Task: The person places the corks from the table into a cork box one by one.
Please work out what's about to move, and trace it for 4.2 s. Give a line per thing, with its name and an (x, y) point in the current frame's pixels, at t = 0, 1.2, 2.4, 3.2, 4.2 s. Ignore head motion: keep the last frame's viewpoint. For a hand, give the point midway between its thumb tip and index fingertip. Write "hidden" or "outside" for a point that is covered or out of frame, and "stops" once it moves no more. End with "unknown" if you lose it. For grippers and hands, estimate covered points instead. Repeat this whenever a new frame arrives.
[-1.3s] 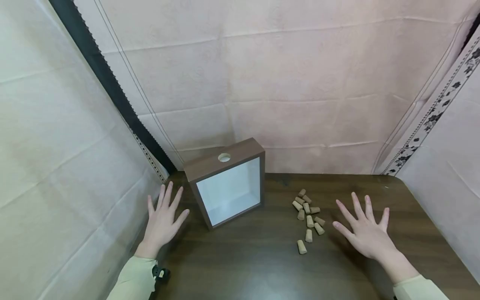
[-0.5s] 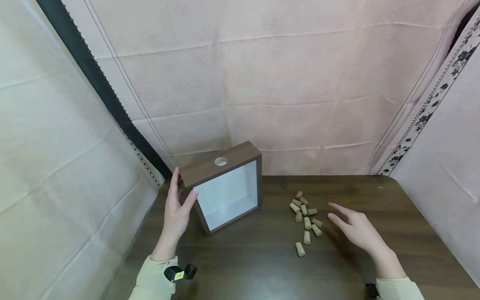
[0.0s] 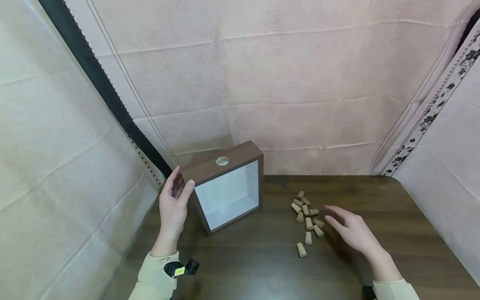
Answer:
wooden cork box with glass front: (226, 187) (234, 186) stops
left hand: (184, 174) (197, 162) (206, 162) stops
right hand: (324, 210) (321, 211) (315, 232) (316, 233) (317, 235)

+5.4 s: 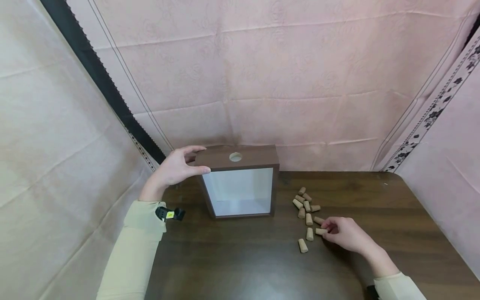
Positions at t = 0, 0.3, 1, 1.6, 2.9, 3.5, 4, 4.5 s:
tan cork: (321, 232) (323, 226) (321, 203) (314, 176) (239, 146) (236, 151) (235, 154) (220, 211)
right hand: (321, 233) (322, 226) (321, 203) (315, 173) (238, 145) (234, 150) stops

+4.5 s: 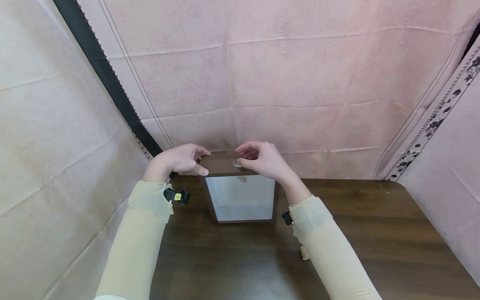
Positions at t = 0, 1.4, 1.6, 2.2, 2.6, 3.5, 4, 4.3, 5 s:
right hand: (236, 157) (236, 156) (242, 156) (297, 168) (311, 202) (322, 228) stops

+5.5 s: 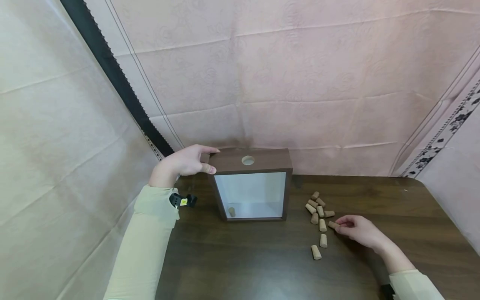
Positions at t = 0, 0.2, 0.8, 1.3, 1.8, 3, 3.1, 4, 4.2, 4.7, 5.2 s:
darker tan cork: (335, 226) (335, 225) (338, 217) (331, 206) (322, 192) (257, 156) (254, 154) (249, 154) (249, 156) (267, 213) (267, 213)
right hand: (334, 226) (335, 224) (338, 217) (331, 207) (323, 194) (259, 154) (255, 151) (247, 153) (246, 154) (248, 149) (248, 148)

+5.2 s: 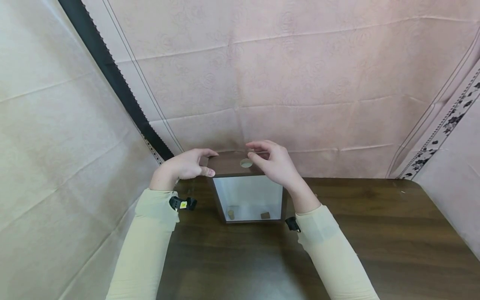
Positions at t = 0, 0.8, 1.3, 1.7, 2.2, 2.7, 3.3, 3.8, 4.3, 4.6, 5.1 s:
tan cork: (314, 254) (314, 254) (314, 254) (314, 254) (314, 254) (314, 253) (312, 252) (311, 246) (312, 239) (312, 232) (309, 208)
right hand: (246, 150) (258, 169) (286, 206) (305, 231) (310, 249) (308, 252) (307, 254) (307, 249) (306, 240) (308, 234) (307, 209)

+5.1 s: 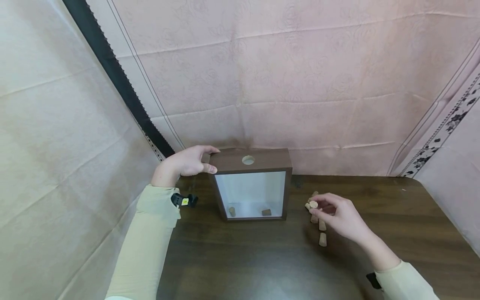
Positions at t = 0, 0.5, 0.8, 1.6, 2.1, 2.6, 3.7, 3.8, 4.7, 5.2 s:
tan cork: (312, 206) (302, 174) (292, 164) (260, 153) (252, 152) (250, 156) (248, 215) stops
right hand: (308, 206) (299, 173) (287, 163) (255, 152) (245, 151) (245, 155) (245, 155) (245, 155) (249, 154) (280, 169)

